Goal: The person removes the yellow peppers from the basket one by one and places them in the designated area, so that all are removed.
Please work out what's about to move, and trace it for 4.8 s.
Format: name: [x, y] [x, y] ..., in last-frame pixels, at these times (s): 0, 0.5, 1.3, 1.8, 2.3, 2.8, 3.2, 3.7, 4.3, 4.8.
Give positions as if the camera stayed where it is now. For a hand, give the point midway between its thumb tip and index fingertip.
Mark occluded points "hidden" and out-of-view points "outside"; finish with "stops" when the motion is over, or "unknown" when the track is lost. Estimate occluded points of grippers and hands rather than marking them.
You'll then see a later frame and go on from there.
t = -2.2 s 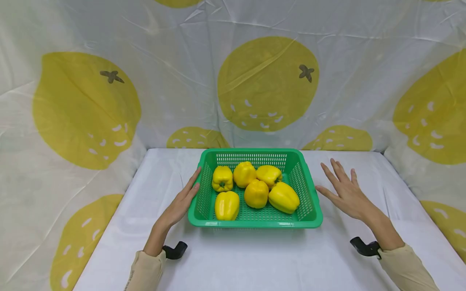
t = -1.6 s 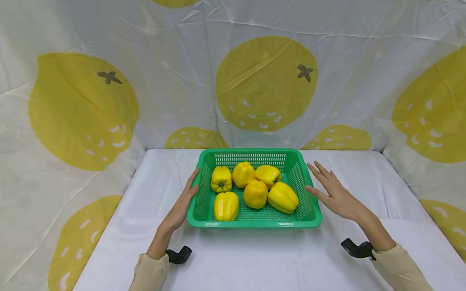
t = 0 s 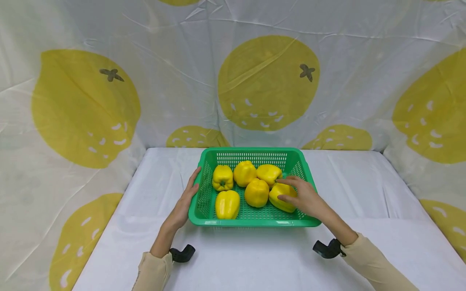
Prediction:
yellow bell pepper: [284, 196] [284, 196] [282, 195] [281, 192] [287, 182] [313, 169] [331, 165] [337, 169] [334, 175] [334, 175]
right hand: [274, 189] [273, 191] [271, 192] [271, 188] [279, 178] [306, 163] [325, 157] [331, 160] [328, 165] [328, 166]

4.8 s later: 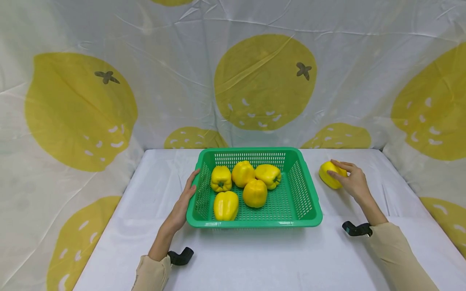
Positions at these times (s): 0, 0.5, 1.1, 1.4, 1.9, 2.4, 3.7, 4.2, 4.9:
right hand: [327, 165] [326, 165] [328, 163] [329, 158] [321, 149] [310, 142] [258, 147] [251, 154] [246, 169]

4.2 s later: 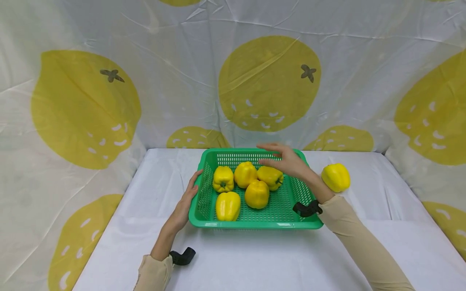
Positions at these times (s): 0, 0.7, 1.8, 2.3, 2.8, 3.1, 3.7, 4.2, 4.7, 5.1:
golden yellow bell pepper: [257, 194] [257, 194] [257, 194] [258, 195] [262, 196] [266, 197] [269, 197] [271, 196] [271, 189] [275, 175]
right hand: [254, 155] [249, 170] [248, 189] [250, 192] [253, 196] [257, 197] [262, 199] [263, 198] [265, 189] [273, 174]

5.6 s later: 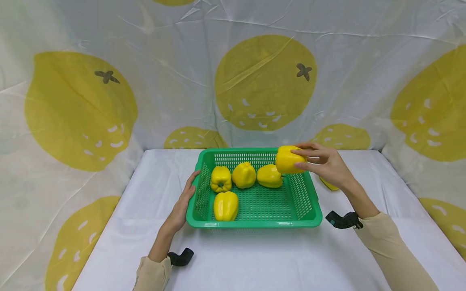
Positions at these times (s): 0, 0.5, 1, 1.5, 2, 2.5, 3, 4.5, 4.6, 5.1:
golden yellow bell pepper: [291, 160] [321, 155] [351, 156] [363, 163] [360, 170] [358, 174] [358, 175] stops
right hand: [291, 158] [323, 154] [354, 155] [367, 161] [363, 167] [359, 170] [359, 171] [341, 144] [333, 140] [290, 131]

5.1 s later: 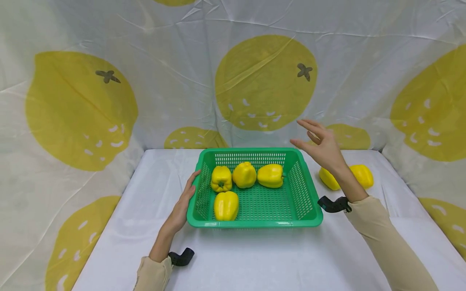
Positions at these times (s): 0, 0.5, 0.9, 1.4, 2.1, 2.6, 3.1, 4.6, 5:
right hand: [291, 131] [256, 143] [244, 159] [237, 169] [236, 177] [240, 177] [242, 177] [243, 176] [241, 168]

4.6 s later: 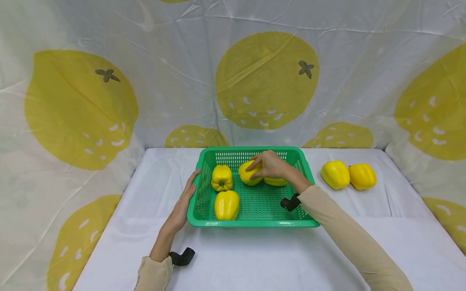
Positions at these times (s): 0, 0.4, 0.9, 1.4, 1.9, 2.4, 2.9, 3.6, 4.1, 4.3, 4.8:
yellow bell pepper: [251, 172] [248, 166] [255, 155] [277, 144] [306, 145] [336, 147] [372, 154] [391, 164] [390, 172] [389, 174] [386, 176]
right hand: [244, 175] [242, 167] [250, 154] [274, 142] [304, 145] [336, 148] [374, 154] [393, 161] [391, 168] [388, 170] [384, 171]

